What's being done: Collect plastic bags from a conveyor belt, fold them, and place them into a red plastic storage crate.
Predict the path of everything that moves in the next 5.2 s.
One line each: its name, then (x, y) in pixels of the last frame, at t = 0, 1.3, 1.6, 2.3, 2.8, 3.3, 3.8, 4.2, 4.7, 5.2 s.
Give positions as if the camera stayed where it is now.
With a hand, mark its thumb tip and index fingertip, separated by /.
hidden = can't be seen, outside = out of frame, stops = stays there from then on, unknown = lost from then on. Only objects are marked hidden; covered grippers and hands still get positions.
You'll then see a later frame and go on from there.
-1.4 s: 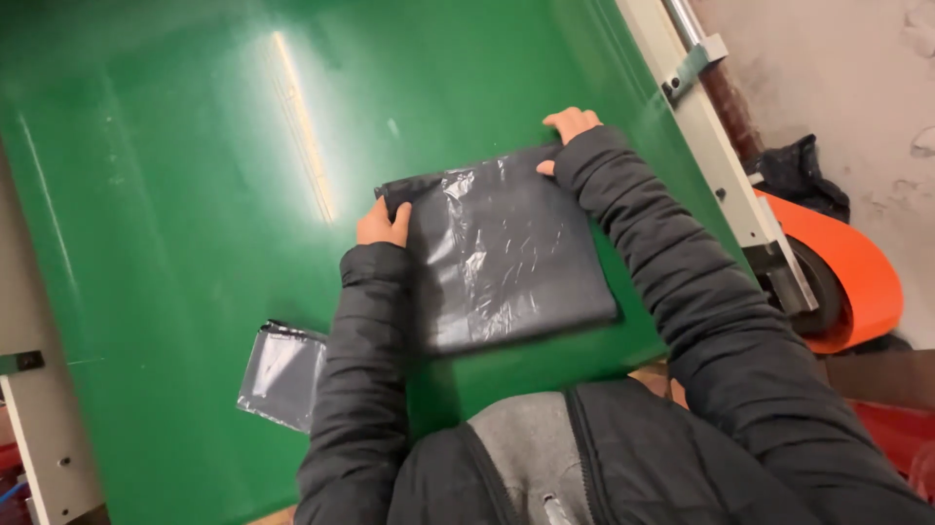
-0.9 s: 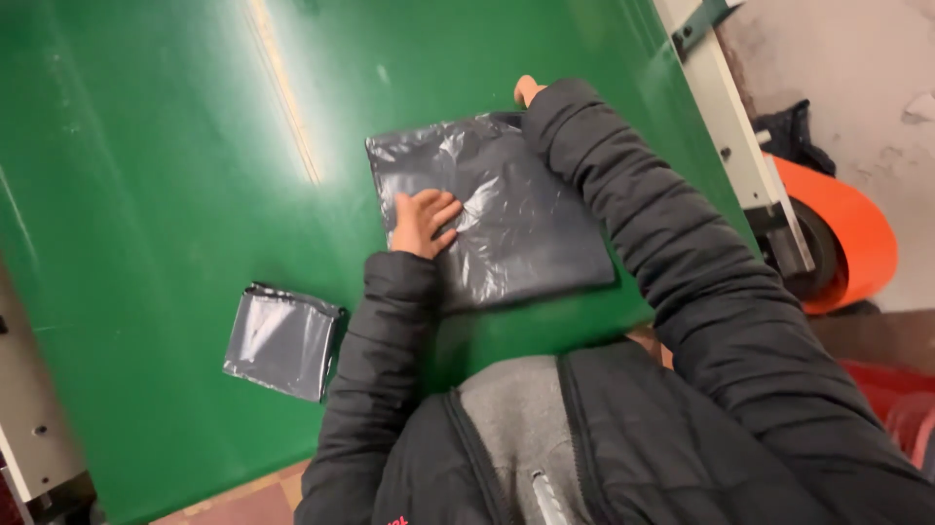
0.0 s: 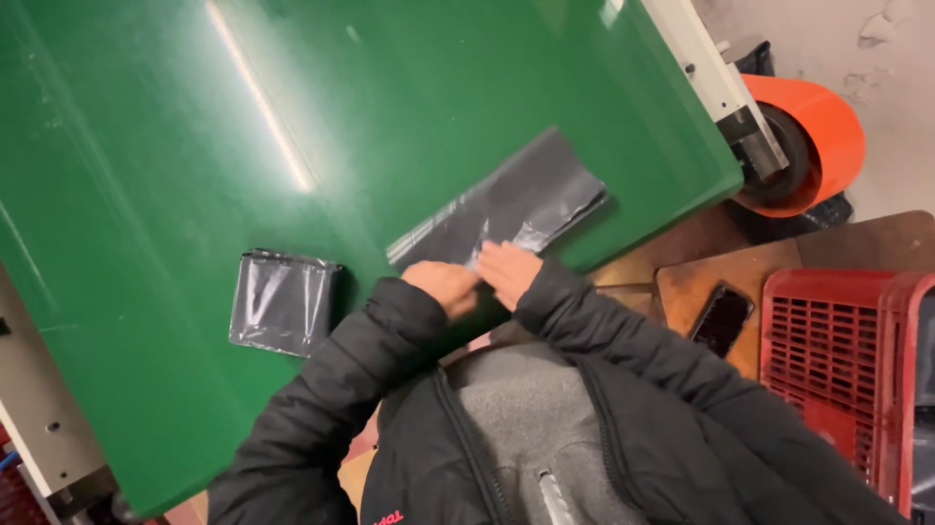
dark gray plastic bag: (504, 209) (283, 244) (295, 254) (444, 333) (903, 482) outside (852, 451) hidden hidden hidden
folded dark gray plastic bag: (283, 303) hidden hidden (434, 328) (898, 484) outside hidden hidden hidden hidden
shiny dark gray plastic bag: hidden hidden hidden hidden hidden hidden hidden (230, 245) (147, 257) (159, 264)
left hand: (467, 284)/(464, 279) (233, 253)/(205, 251) (263, 250)/(218, 234) (415, 326)/(421, 306) (820, 491)/(870, 489) (740, 432)/(765, 414) (656, 411)/(666, 396) (463, 409)/(444, 368) (282, 381)/(249, 352) (237, 399)/(213, 379)
right hand: (498, 289)/(477, 264) (323, 263)/(317, 217) (326, 263)/(347, 216) (464, 342)/(476, 279) outside outside outside (675, 417)/(690, 392) (326, 366)/(290, 315) (345, 329)/(328, 326)

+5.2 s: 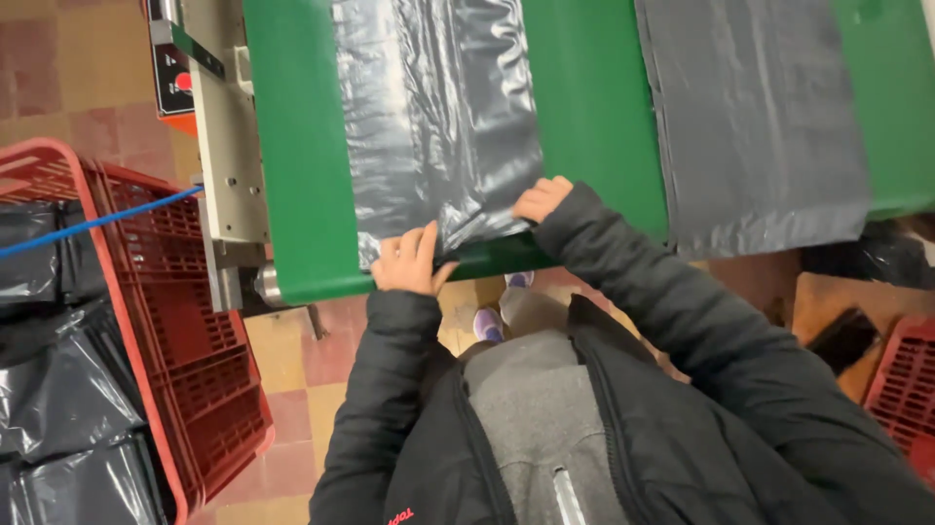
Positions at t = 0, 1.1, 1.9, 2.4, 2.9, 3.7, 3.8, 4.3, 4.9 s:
shiny dark gray plastic bag: (438, 109) (413, 175) (435, 165) (452, 205) (472, 230) (516, 268) (520, 268) (441, 306) (441, 306)
dark gray plastic bag: (760, 114) (760, 114) (760, 114) (760, 114) (760, 114) (760, 114) (760, 114) (666, 183) (699, 149)
left hand: (443, 259)/(433, 234) (308, 98)/(298, 96) (307, 123)/(366, 129) (467, 187)/(445, 148) (443, 293)/(435, 286) (523, 248)/(507, 249) (592, 267)/(581, 245) (688, 320)/(707, 297) (739, 278)/(752, 261)
right hand: (532, 221)/(519, 215) (434, 79)/(432, 43) (509, 159)/(504, 158) (442, 200)/(451, 158) (489, 282)/(481, 228) (597, 304)/(599, 313) (638, 350)/(629, 353) (702, 348)/(692, 323) (857, 237)/(845, 227)

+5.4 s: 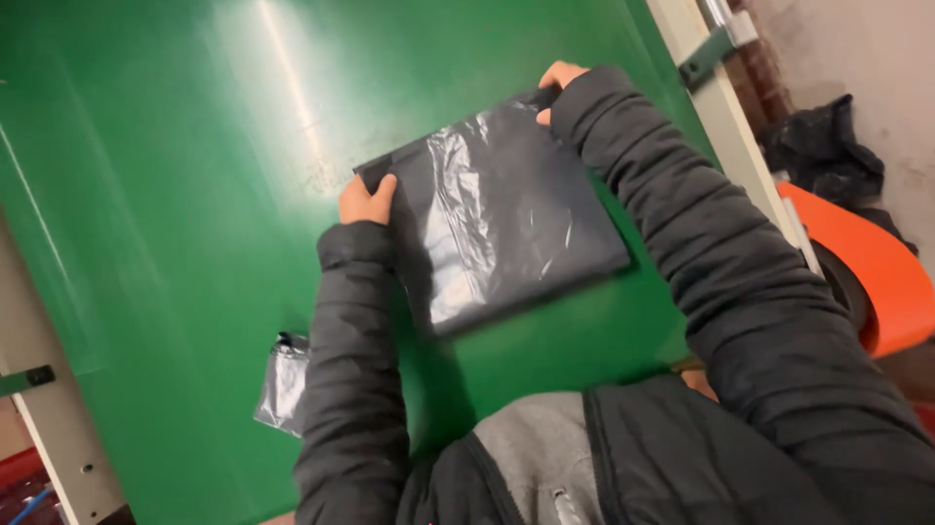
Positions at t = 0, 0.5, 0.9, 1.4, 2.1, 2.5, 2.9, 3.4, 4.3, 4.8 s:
shiny dark gray plastic bag: (289, 385) (289, 385) (289, 385) (289, 385) (289, 385) (289, 385) (327, 354) (389, 304) outside outside
dark gray plastic bag: (492, 211) (477, 192) (485, 197) (523, 181) (557, 203) (576, 220) (369, 246) (406, 340) outside outside
left hand: (392, 179)/(383, 169) (401, 180)/(402, 169) (344, 207)/(394, 189) (477, 250)/(477, 242) (529, 194)/(507, 181) (493, 279)/(477, 261) (312, 264)/(275, 236) (386, 351)/(382, 326) outside outside
right hand: (539, 117)/(545, 80) (487, 101)/(489, 76) (559, 209)/(548, 203) (521, 247)/(513, 232) (592, 235)/(586, 218) (556, 261)/(576, 216) (367, 287)/(393, 234) (412, 394)/(451, 336) outside outside

